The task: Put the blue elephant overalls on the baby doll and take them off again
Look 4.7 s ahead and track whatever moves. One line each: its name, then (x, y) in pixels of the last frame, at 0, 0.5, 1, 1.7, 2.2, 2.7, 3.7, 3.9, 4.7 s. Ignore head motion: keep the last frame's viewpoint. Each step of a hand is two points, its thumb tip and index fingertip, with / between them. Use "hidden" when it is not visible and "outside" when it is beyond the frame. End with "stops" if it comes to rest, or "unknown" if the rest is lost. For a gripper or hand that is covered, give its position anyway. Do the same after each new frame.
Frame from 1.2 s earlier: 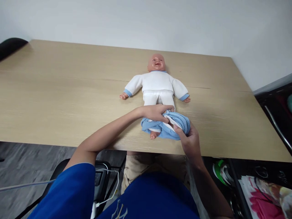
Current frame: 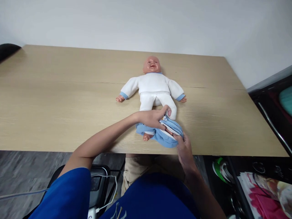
baby doll in white top: (154, 92) (155, 93) (157, 95) (156, 95) (156, 95) (156, 99) (157, 94) stops
blue elephant overalls: (163, 132) (165, 129) (167, 124) (162, 121) (159, 118) (159, 123) (156, 108) (159, 110) (158, 106)
left hand: (164, 130)/(168, 116) (167, 126)/(170, 113) (167, 127)/(169, 120) (152, 130)/(150, 120) (146, 111)/(144, 111) (145, 120)/(143, 118) (144, 91)/(141, 94) (144, 95)/(141, 98) (150, 89)/(143, 93)
right hand: (173, 132)/(170, 129) (171, 130)/(173, 124) (176, 126)/(179, 120) (174, 111)/(175, 111) (171, 108)/(172, 109) (171, 109)/(170, 110) (169, 94)/(171, 97) (169, 97)/(171, 100) (164, 91)/(168, 95)

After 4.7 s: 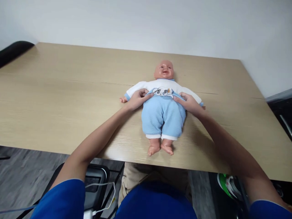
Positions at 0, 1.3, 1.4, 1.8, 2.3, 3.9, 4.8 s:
left hand: (156, 94)/(148, 97) (146, 102)/(145, 101) (146, 97)/(145, 99) (145, 96)/(145, 96) (147, 89)/(145, 91) (144, 88)/(144, 93) (142, 90)/(143, 92)
right hand: (171, 97)/(175, 100) (181, 101)/(181, 102) (181, 100)/(181, 101) (181, 100)/(184, 103) (179, 100)/(181, 100) (182, 91)/(185, 98) (134, 89)/(135, 86)

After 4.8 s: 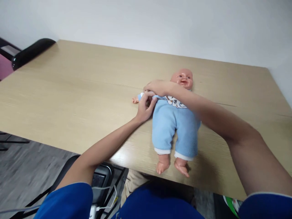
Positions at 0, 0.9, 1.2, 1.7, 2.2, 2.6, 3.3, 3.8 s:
left hand: (157, 97)/(156, 97) (150, 93)/(150, 95) (153, 87)/(151, 92) (165, 86)/(159, 89) (174, 86)/(169, 87) (166, 93)/(164, 86) (155, 107)/(156, 97) (168, 90)/(167, 86)
right hand: (146, 92)/(148, 90) (159, 94)/(162, 94) (161, 91)/(164, 93) (167, 88)/(170, 92) (174, 84)/(176, 88) (171, 91)/(177, 92) (173, 90)/(176, 98) (192, 100)/(194, 95)

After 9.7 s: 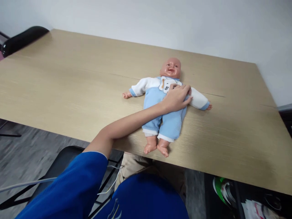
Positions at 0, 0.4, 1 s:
left hand: (191, 96)/(190, 94) (181, 87)/(181, 86) (185, 99)/(191, 87)

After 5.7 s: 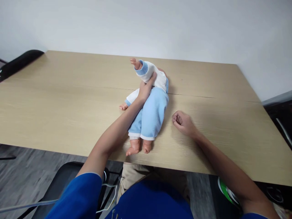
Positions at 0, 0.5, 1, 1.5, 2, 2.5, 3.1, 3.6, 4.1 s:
baby doll in white top: (153, 100) (161, 106) (160, 106) (169, 117) outside (155, 211) (158, 206) (159, 216) (159, 207)
blue elephant overalls: (151, 111) (160, 116) (157, 115) (168, 128) (168, 205) (178, 197) (178, 199) (180, 214) (179, 201)
left hand: (157, 71)/(157, 72) (181, 102)/(182, 90) (146, 88)/(142, 95) (154, 103)/(150, 98) unknown

